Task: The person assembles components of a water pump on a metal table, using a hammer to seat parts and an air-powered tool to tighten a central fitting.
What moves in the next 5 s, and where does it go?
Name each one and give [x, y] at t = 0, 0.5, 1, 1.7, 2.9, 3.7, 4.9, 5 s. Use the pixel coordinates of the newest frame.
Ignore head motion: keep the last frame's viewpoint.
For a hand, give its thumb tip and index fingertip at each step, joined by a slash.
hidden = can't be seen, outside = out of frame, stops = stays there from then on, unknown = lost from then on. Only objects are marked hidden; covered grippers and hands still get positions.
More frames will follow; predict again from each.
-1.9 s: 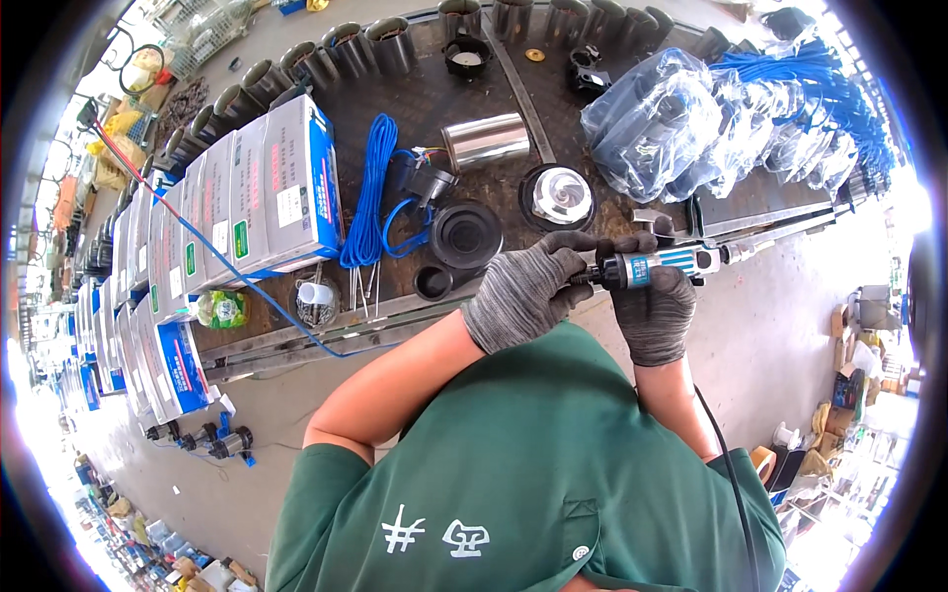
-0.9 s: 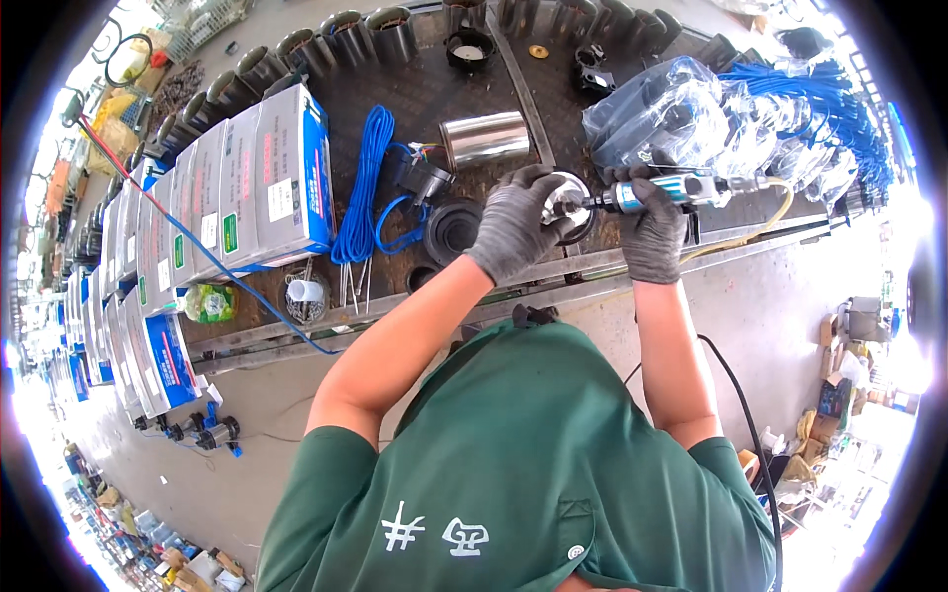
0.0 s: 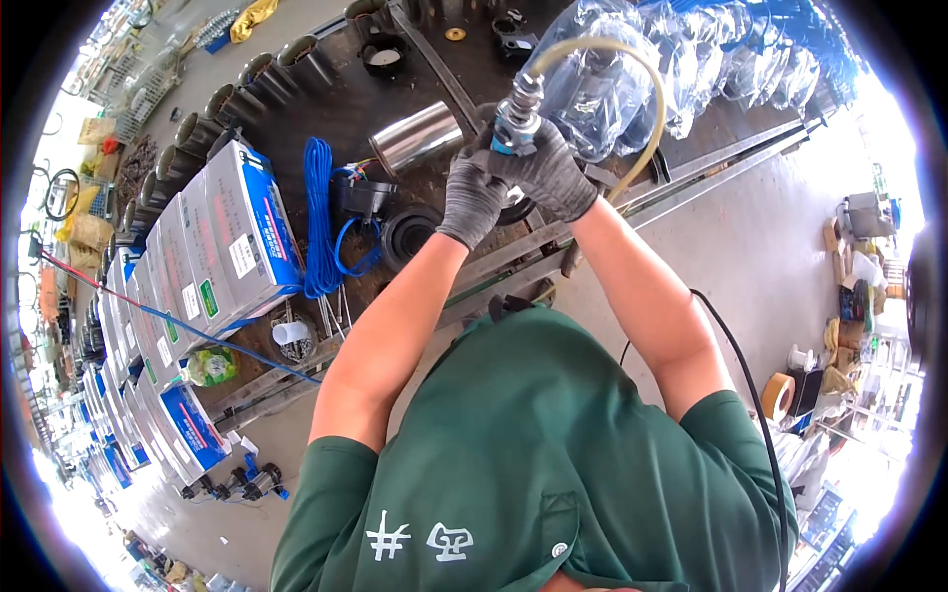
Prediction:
blue and silver air wrench: [515, 127] [506, 109] [484, 113] [837, 107] [693, 186] [698, 180] stops
black pump housing with rotor shaft: [510, 204] [511, 198] [502, 206] [487, 193] [477, 199] [519, 178] [492, 200] [490, 200]
round silver impeller: [511, 195] hidden hidden [486, 184] [473, 192] [520, 170] [493, 186] [491, 188]
left hand: [517, 165]/[505, 135] [526, 183]/[505, 147] [513, 185]/[497, 148] [498, 181]/[491, 169] [495, 178]/[477, 168] [340, 326]/[331, 327] [515, 235]/[462, 172] [516, 230]/[468, 168]
right hand: [478, 165]/[478, 119] [474, 148]/[473, 115] [464, 159]/[457, 120] [814, 101]/[814, 71] [693, 175]/[693, 181] [566, 242]/[572, 219] [506, 207]/[481, 148] [507, 205]/[474, 153]

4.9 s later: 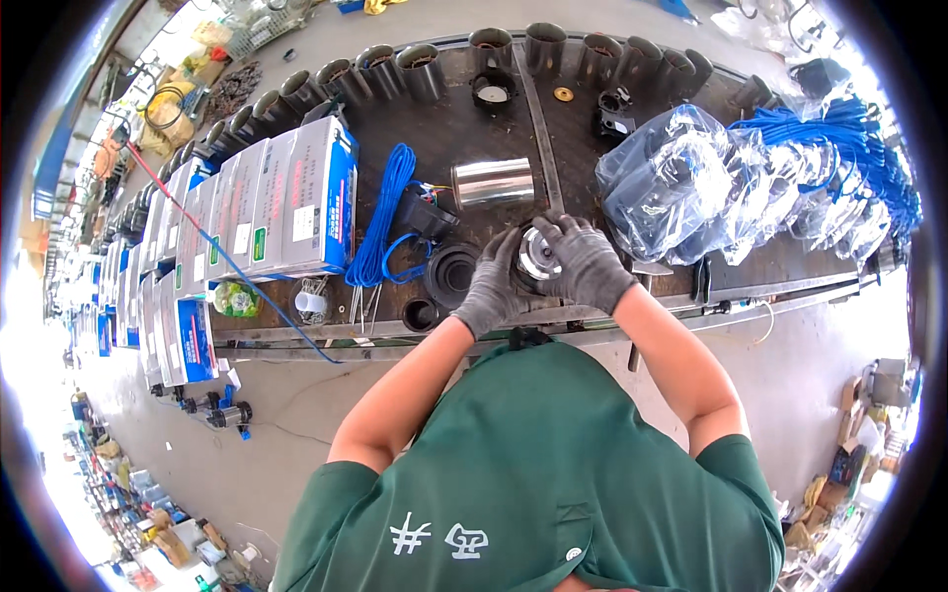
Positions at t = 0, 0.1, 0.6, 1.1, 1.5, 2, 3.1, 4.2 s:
black pump housing with rotor shaft: [539, 263] [537, 262] [539, 263] [559, 242] [566, 235] [597, 240] [594, 250] [572, 266]
round silver impeller: [542, 253] [540, 254] [541, 259] [555, 247] [560, 239] [594, 241] hidden hidden
left hand: [545, 304]/[519, 232] [548, 299]/[526, 229] [559, 290]/[539, 237] [570, 284]/[537, 222] [572, 284]/[549, 217] [544, 287]/[551, 263] [623, 216]/[620, 184] [587, 232]/[581, 200]
right hand: [545, 278]/[542, 218] [547, 276]/[536, 219] [546, 281]/[532, 234] [560, 275]/[541, 222] [558, 267]/[545, 220] [585, 263]/[585, 219] [629, 238]/[609, 218] [609, 235]/[578, 232]

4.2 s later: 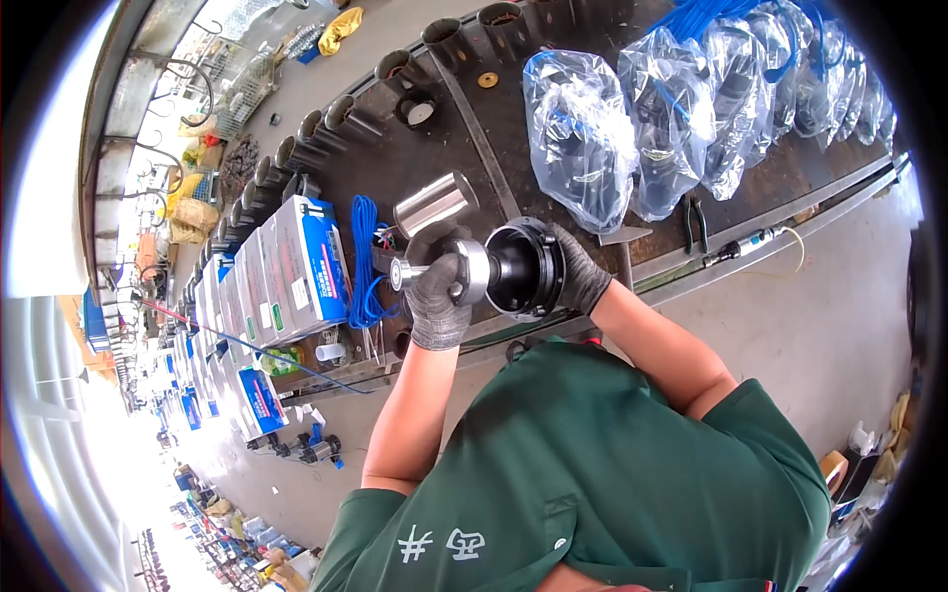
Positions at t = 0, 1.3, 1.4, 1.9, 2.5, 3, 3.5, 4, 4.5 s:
black pump housing with rotor shaft: [511, 269] [484, 277] [481, 276] [503, 279] [530, 261] [509, 265] [469, 277] [465, 289] [473, 282]
round silver impeller: hidden hidden hidden hidden [538, 265] [508, 251] [463, 271] [458, 286] [467, 276]
hammer with dark handle: [625, 260] [625, 260] [625, 260] [625, 260] [625, 260] [625, 260] [625, 260] [627, 274] [588, 290]
left hand: [452, 262]/[450, 226] [419, 263]/[423, 233] [419, 263]/[423, 235] [443, 249]/[451, 235] [511, 268]/[496, 247] [478, 259]/[475, 245] [440, 287]/[440, 271] [448, 297]/[435, 284] [449, 282]/[446, 276]
right hand: [535, 227]/[503, 235] [528, 229]/[487, 241] [518, 240]/[485, 247] [540, 254]/[517, 262] [517, 257]/[548, 234] [541, 239]/[534, 236] [524, 203]/[521, 198] [625, 290]/[636, 262] [601, 326]/[605, 306]

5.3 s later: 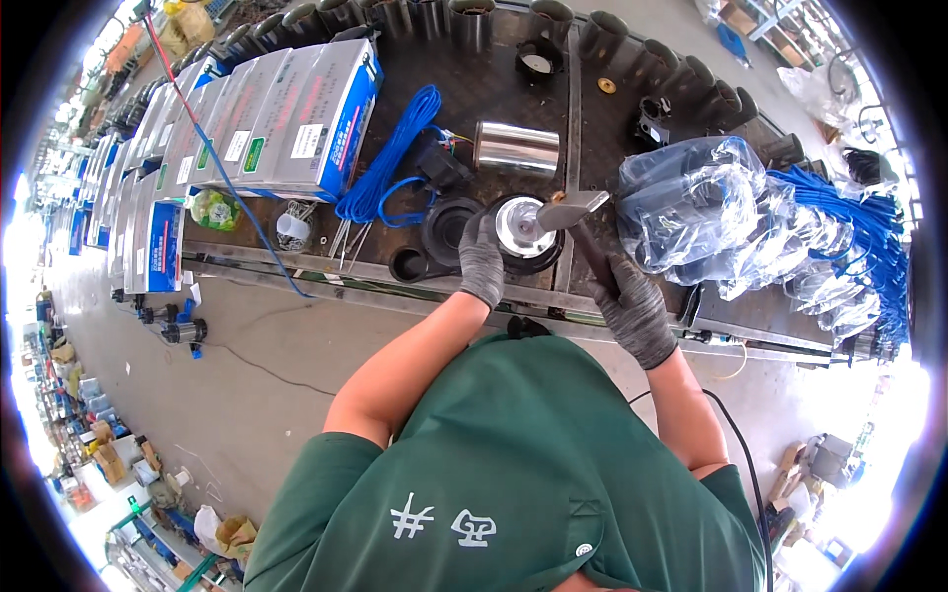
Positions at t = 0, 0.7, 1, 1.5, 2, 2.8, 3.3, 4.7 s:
round silver impeller: [524, 226] [539, 227] [534, 227] [522, 235] [533, 243] [542, 245] [538, 243] [532, 227]
hammer with dark handle: [591, 249] [599, 279] [603, 276] [610, 261] [607, 255] [581, 262] [593, 249] [588, 237]
left hand: [487, 216]/[492, 209] [502, 222]/[500, 208] [506, 244]/[514, 217] [510, 264]/[510, 232] [518, 265]/[513, 234] [524, 269]/[517, 239] [519, 270]/[511, 240] [512, 257]/[506, 227]
right hand: [595, 287]/[605, 262] [594, 287]/[594, 283] [596, 285]/[599, 279] [605, 288]/[612, 249] [603, 282]/[610, 240] [589, 286]/[591, 259] [601, 284]/[606, 252] [591, 272]/[597, 241]

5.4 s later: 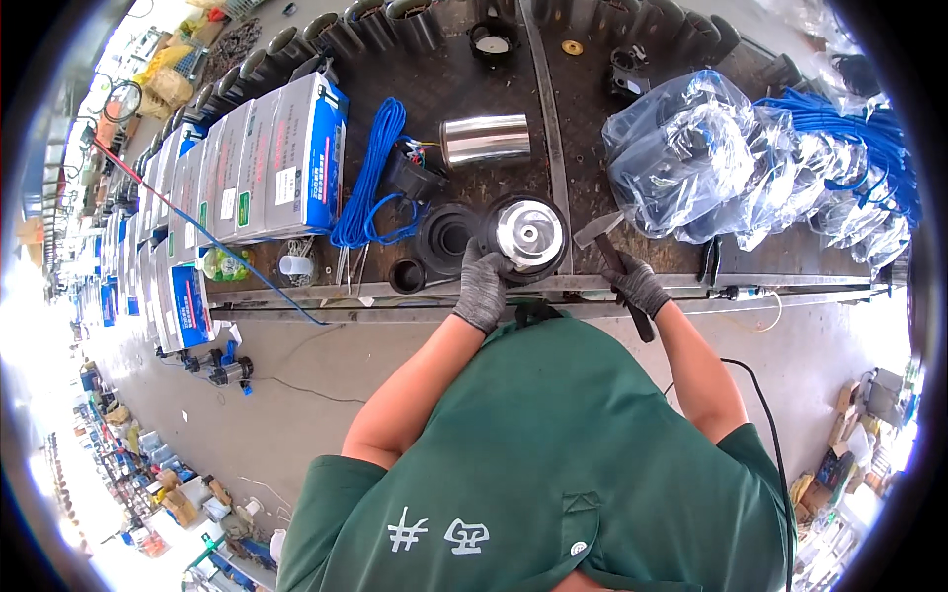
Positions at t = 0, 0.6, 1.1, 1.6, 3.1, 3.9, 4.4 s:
black pump housing with rotor shaft: [526, 240] [519, 239] [528, 235] [533, 239] [561, 228] [505, 245] [497, 244]
round silver impeller: [529, 232] [525, 231] [569, 161] stops
hammer with dark handle: [612, 258] [617, 279] stops
black pump casing with outlet: [447, 241] [447, 241] [447, 241] [447, 241] [406, 259] [392, 258] [392, 258]
left hand: [502, 262]/[487, 233] [514, 258]/[505, 227] [510, 258]/[496, 226] [515, 261]/[503, 226] [389, 259]/[373, 245] [479, 196]/[479, 212] [470, 205]/[471, 214]
right hand: [604, 274]/[606, 259] [525, 257]/[514, 202] [563, 180]/[575, 141] [552, 186]/[549, 186] [571, 185]/[570, 196] [512, 202]/[516, 208] [507, 208]/[508, 215]

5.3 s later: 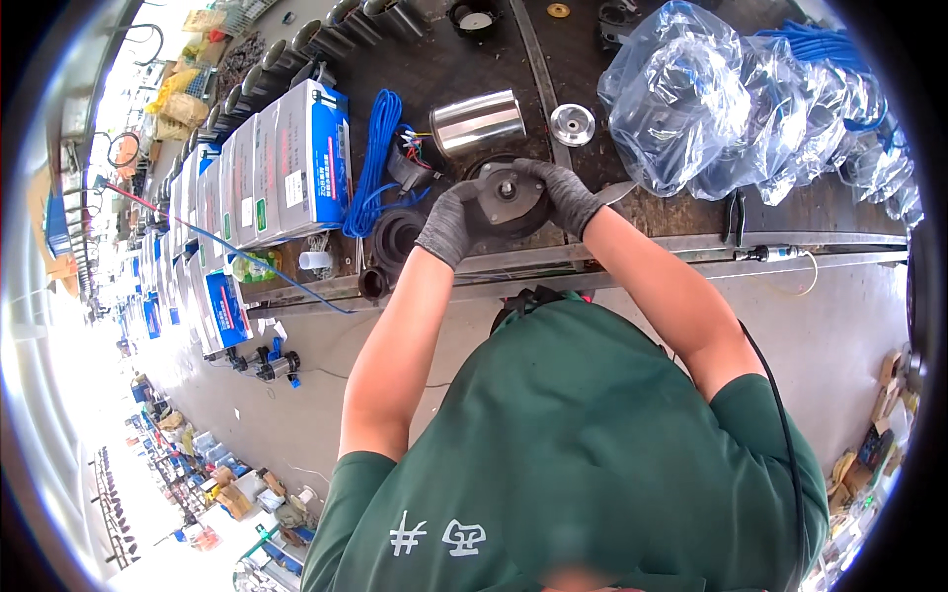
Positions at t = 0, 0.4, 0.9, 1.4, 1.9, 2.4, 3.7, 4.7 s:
black pump housing with rotor shaft: [508, 198] [543, 165] [583, 189] [543, 202] [531, 196] [536, 193] [543, 205] [537, 206]
left hand: [486, 183]/[502, 176] [530, 209]/[520, 161] [538, 216]/[550, 199] [527, 208]/[522, 163] [495, 157]/[511, 164] [502, 155]/[517, 165] [518, 200]/[522, 187] [514, 201]/[519, 186]
right hand: [518, 160]/[510, 167] [571, 210]/[557, 147] [626, 202]/[581, 158] [560, 185]/[543, 170] [534, 158]/[528, 165] [539, 159]/[538, 174] [566, 164]/[556, 181] [738, 239]/[721, 243]

